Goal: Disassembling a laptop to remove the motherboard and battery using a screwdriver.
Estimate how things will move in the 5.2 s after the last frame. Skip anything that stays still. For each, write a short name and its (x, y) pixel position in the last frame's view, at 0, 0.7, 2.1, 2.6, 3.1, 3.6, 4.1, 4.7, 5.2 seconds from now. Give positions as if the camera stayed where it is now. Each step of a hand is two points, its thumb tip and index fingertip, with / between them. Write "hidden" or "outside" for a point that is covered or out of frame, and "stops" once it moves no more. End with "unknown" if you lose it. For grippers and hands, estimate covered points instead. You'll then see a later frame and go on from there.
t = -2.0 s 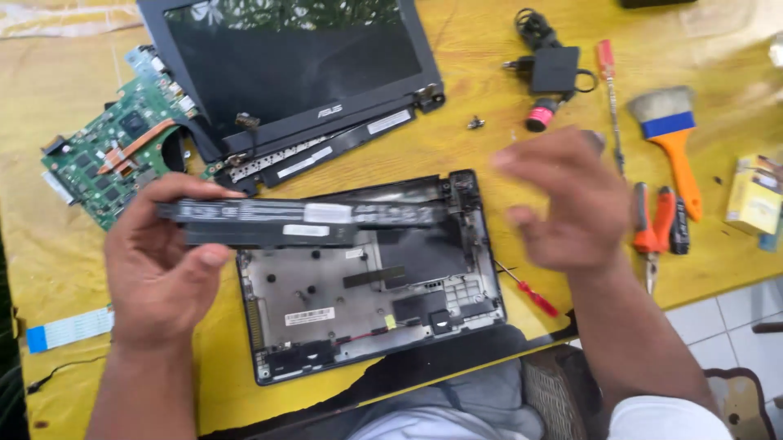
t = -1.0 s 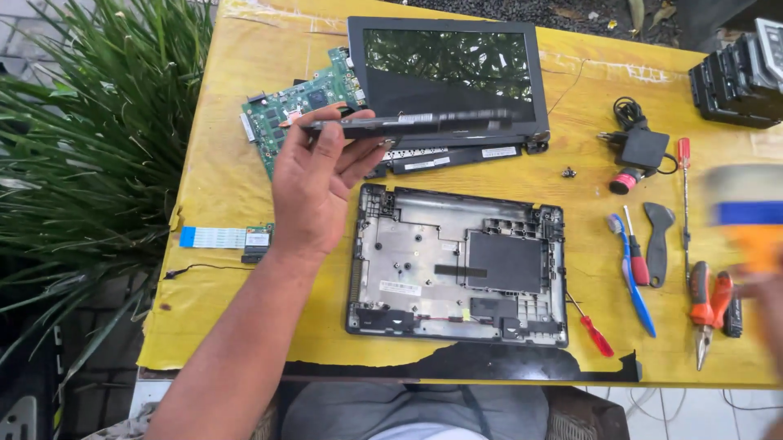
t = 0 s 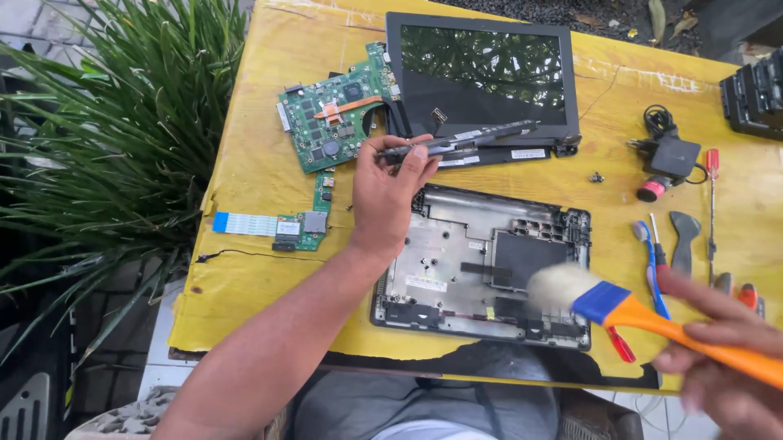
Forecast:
orange-handled paintbrush: (636, 315) (483, 202) (595, 158) (574, 217) (569, 176) (544, 201) (608, 186) (584, 212) (673, 192)
right hand: (691, 366)/(685, 280) (498, 207)/(490, 194) (585, 194)/(602, 193) (594, 216)/(591, 210) (558, 199)/(575, 197) (535, 214)/(536, 198) (595, 190)/(593, 185) (601, 219)/(591, 206) (688, 196)/(685, 191)

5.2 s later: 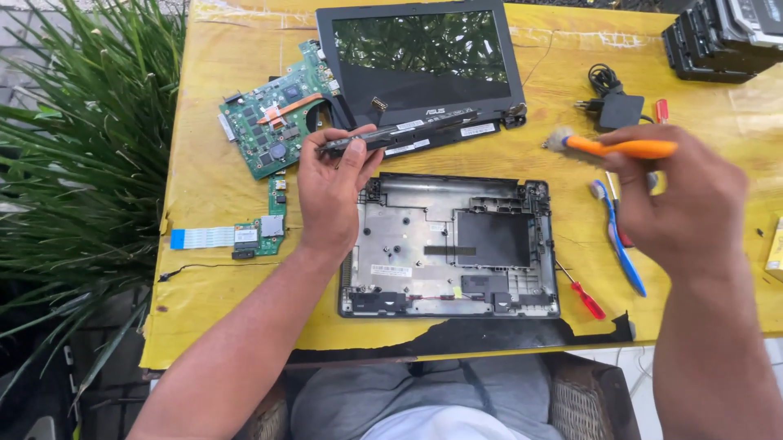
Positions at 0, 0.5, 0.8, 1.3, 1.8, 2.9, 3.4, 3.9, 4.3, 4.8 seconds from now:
black laptop battery: (398, 133) (417, 135) (428, 150) (443, 162) (458, 173) (456, 189) stops
orange-handled paintbrush: (599, 147) outside (744, 153) (753, 146) stops
left hand: (357, 146)/(345, 140) (364, 145)/(353, 133) (379, 156)/(369, 138) (397, 168)/(386, 143) (411, 189)/(405, 148) (403, 204)/(407, 171) (400, 202)/(401, 172) (395, 202)/(399, 173) stops
right hand: (621, 150)/(618, 145) outside (724, 184)/(725, 153) (633, 193)/(641, 152) (512, 185)/(510, 161) (510, 196)/(505, 174) (518, 195)/(513, 175) (522, 193)/(517, 176) (521, 194)/(517, 177) (531, 188)/(525, 178)

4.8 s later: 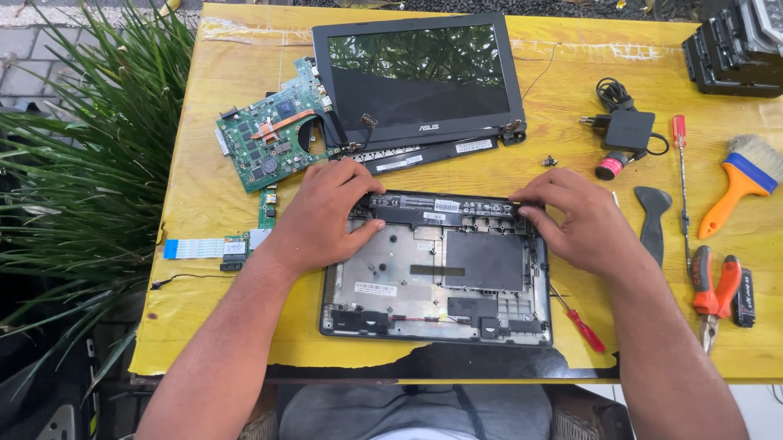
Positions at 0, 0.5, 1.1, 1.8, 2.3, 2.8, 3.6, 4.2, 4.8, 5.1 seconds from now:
left hand: (376, 223)/(382, 193) (381, 223)/(379, 194) (382, 226)/(387, 193) (400, 221)/(403, 212) (337, 186)/(357, 185) (370, 227)/(365, 201) (408, 264)/(396, 214) (389, 243)/(399, 220) (405, 229)/(404, 227) (414, 239)/(419, 221)
right hand: (520, 210)/(515, 199) (532, 207)/(518, 206) (528, 212)/(519, 206) (531, 212)/(514, 213) (529, 208)/(503, 203) (518, 213)/(490, 211) (517, 216)/(492, 211) (517, 208)/(493, 212) (510, 211)/(495, 207) (529, 204)/(505, 198)

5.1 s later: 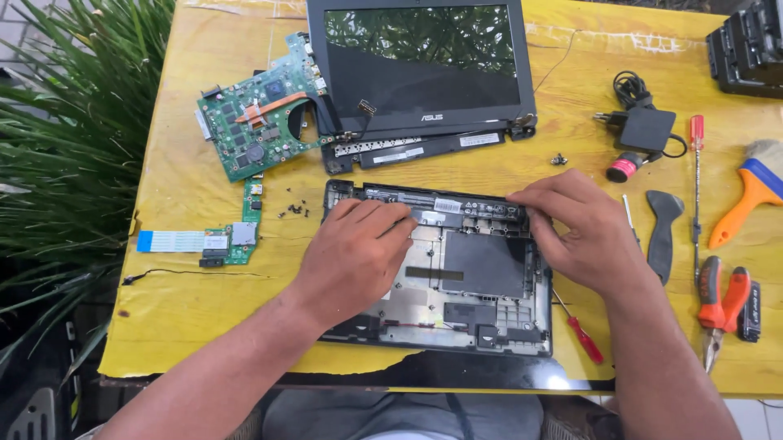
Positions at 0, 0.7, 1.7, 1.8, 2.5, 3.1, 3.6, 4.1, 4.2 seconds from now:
left hand: (408, 241)/(414, 222) (402, 220)/(415, 206) (413, 235)/(414, 208) (407, 232)/(412, 205) (393, 227)/(392, 199) stops
right hand: (534, 207)/(509, 200) (547, 207)/(521, 205) (528, 216)/(518, 215) (521, 220)/(512, 220) (524, 215)/(514, 195) (520, 216)/(509, 209) (517, 219)/(511, 205) stops

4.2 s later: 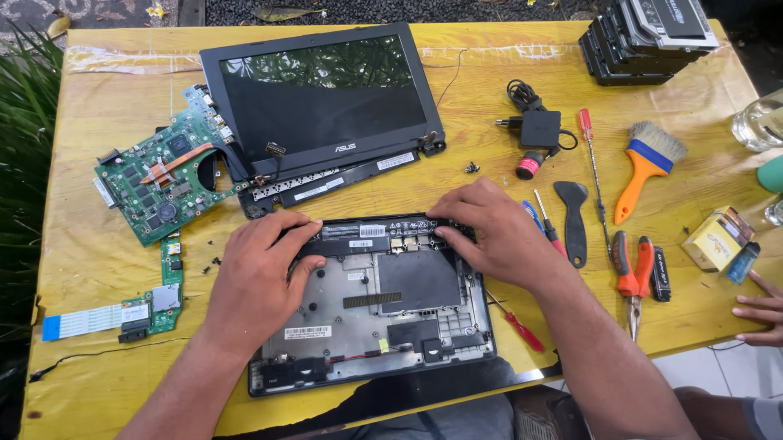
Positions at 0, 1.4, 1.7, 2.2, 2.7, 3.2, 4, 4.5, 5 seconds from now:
left hand: (321, 258)/(319, 229) (320, 260)/(322, 227) (319, 259)/(320, 235) (318, 253)/(322, 244) (320, 256)/(323, 244) (306, 241)/(313, 229) (306, 241)/(311, 230) (365, 311)/(374, 290) (166, 247)/(175, 248)
right hand: (438, 228)/(429, 215) (442, 229)/(433, 214) (495, 183)/(476, 168) (487, 185)/(473, 176) (448, 214)/(441, 204) (499, 175)/(485, 167) (536, 162)/(521, 149) (544, 159)/(530, 147) (529, 161)/(518, 151)

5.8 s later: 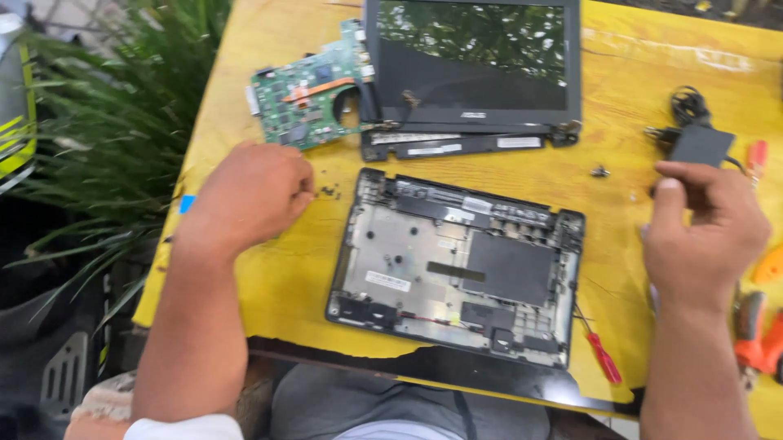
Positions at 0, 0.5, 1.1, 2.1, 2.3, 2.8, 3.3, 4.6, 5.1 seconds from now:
small red screwdriver: (598, 347) (598, 347) (598, 347) (598, 347) (598, 347) (598, 347) (598, 347) (661, 304) (623, 261)
tiny black screw: hidden (526, 262) (516, 249) (553, 235) (550, 236) (552, 235) (554, 236) hidden hidden
left hand: (309, 190)/(303, 194) (515, 270)/(515, 269) (509, 250)/(517, 241) (487, 235)/(504, 225) (487, 236)/(503, 225) (487, 238)/(503, 225) (486, 238)/(504, 224) (488, 243)/(502, 230) (487, 240)/(505, 234)
right hand: (677, 180)/(663, 167) (533, 260)/(534, 257) (523, 249)/(523, 247) (563, 233)/(559, 230) (563, 237)/(557, 233) (561, 237)/(560, 228) (561, 236)/(562, 231) (645, 318)/(641, 277) (598, 253)/(589, 247)

